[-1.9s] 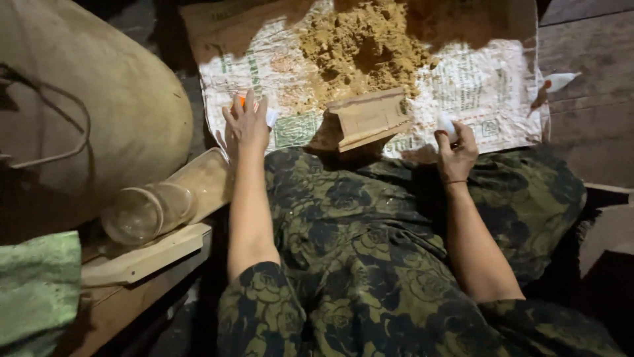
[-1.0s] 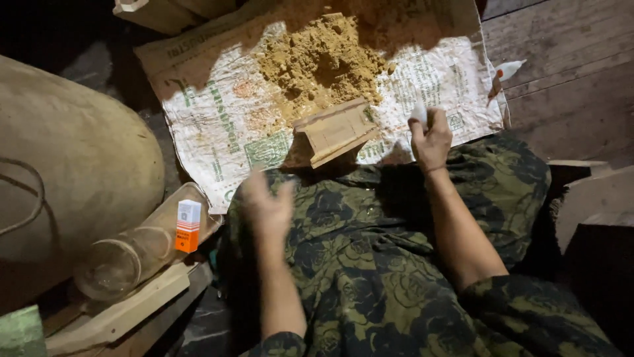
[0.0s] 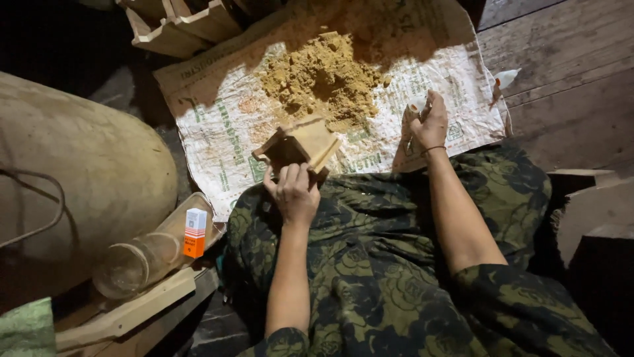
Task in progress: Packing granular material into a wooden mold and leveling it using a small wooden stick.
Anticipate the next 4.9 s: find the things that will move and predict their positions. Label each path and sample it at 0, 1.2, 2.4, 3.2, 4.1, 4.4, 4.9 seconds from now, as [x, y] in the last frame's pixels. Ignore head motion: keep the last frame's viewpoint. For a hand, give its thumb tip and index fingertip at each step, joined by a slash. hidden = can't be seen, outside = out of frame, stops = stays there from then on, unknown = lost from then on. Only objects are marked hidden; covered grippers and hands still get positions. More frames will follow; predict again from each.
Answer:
wooden box mold: [299, 151] [325, 155] [323, 144] stops
left hand: [311, 178]/[307, 167] [294, 155]/[306, 157] [306, 158]/[306, 155] [302, 156]/[307, 156] [304, 157]/[307, 152] [302, 157]/[306, 157] [306, 153]/[311, 158]
right hand: [412, 113]/[429, 92] [345, 149]/[347, 124] [363, 130]/[367, 126] [355, 146]/[357, 139] [351, 151]/[358, 138] [363, 163]/[354, 144] [364, 164]/[349, 150]

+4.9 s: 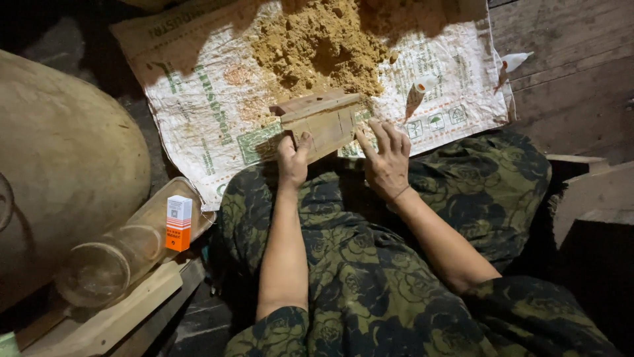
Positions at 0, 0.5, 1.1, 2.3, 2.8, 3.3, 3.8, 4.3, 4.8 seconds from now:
left hand: [303, 135]/[307, 140] [305, 136]/[309, 150] [306, 134]/[306, 151] [311, 135]/[304, 153] [304, 130]/[302, 148] [303, 132]/[304, 143] [305, 129]/[301, 148] [306, 128]/[288, 108] [303, 134]/[291, 120]
right hand: [370, 149]/[357, 134] [373, 150]/[358, 135] [370, 150]/[356, 139] [371, 130]/[363, 129] [378, 99]/[382, 103] [354, 143]/[346, 146] [379, 90]/[377, 83] [363, 109]/[369, 111] [340, 148]/[336, 137]

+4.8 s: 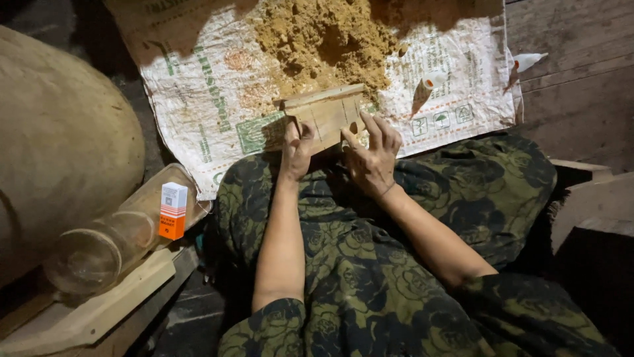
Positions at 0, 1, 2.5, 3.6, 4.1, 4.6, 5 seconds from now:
left hand: [305, 125]/[293, 109] [307, 127]/[298, 112] [306, 125]/[293, 108] [302, 124]/[303, 111] [298, 129]/[298, 112] [289, 122]/[291, 111] [292, 118]/[291, 103]
right hand: [345, 143]/[341, 131] [347, 146]/[343, 129] [365, 136]/[353, 123] [376, 75]/[372, 71] [376, 84]/[382, 92] [321, 153]/[319, 138] [332, 147]/[330, 132]

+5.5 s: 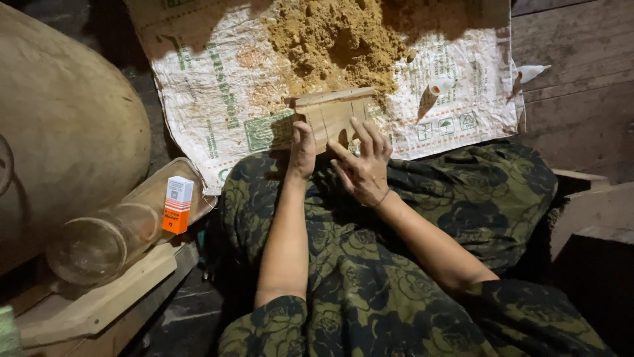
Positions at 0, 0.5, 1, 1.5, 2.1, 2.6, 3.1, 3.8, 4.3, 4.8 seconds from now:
left hand: [298, 123]/[299, 110] [294, 118]/[297, 106] [299, 112]/[302, 96] [292, 125]/[297, 111] [295, 113]/[305, 91] [297, 122]/[309, 99] [289, 122]/[310, 91] [293, 129]/[303, 109] [294, 121]/[312, 98] [298, 130]/[304, 108]
right hand: [331, 159]/[330, 144] [328, 156]/[326, 142] [323, 164]/[319, 148] [384, 88]/[384, 93] [323, 133]/[322, 138] [319, 157]/[314, 150] [321, 162]/[316, 144] [332, 156]/[331, 134] [328, 162]/[324, 151] [336, 152]/[345, 128]

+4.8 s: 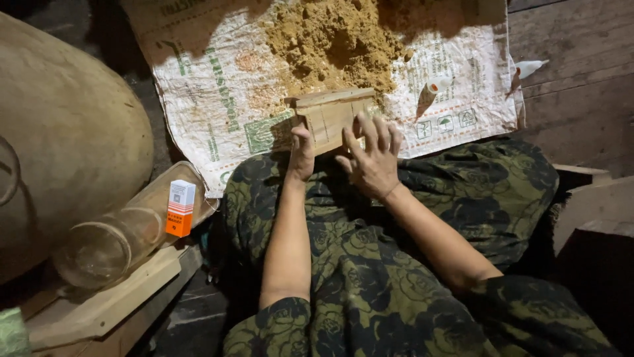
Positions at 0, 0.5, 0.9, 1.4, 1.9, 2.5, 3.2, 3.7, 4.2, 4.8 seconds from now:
left hand: [297, 132]/[302, 111] [301, 129]/[304, 121] [303, 134]/[305, 120] [308, 133]/[305, 113] [300, 130]/[303, 111] [295, 122]/[307, 101] [291, 117]/[301, 94] [289, 119]/[299, 99] [288, 123]/[300, 101] [287, 125]/[299, 111]
right hand: [334, 154]/[343, 129] [346, 155]/[356, 140] [353, 153]/[365, 136] [357, 144]/[369, 121] [337, 164]/[340, 143] [357, 134]/[354, 131] [389, 92]/[393, 95] [331, 149]/[325, 148] [334, 150]/[327, 142] [321, 161]/[315, 157]

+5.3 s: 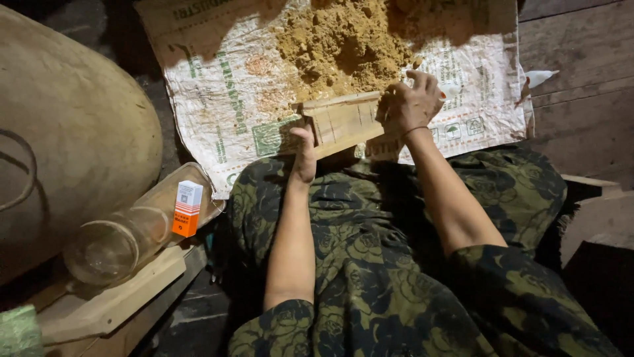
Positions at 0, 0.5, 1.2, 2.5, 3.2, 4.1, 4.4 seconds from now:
left hand: [294, 129]/[310, 110] [292, 127]/[313, 107] [293, 127]/[318, 96] [306, 125]/[317, 97] [301, 121]/[317, 103] [311, 124]/[310, 109] [303, 122]/[316, 102]
right hand: [386, 95]/[392, 91] [347, 134]/[351, 136] [326, 165]/[322, 149] [335, 166]/[331, 150] [341, 167]/[338, 156] [374, 147]/[379, 136] [403, 130]/[408, 136]

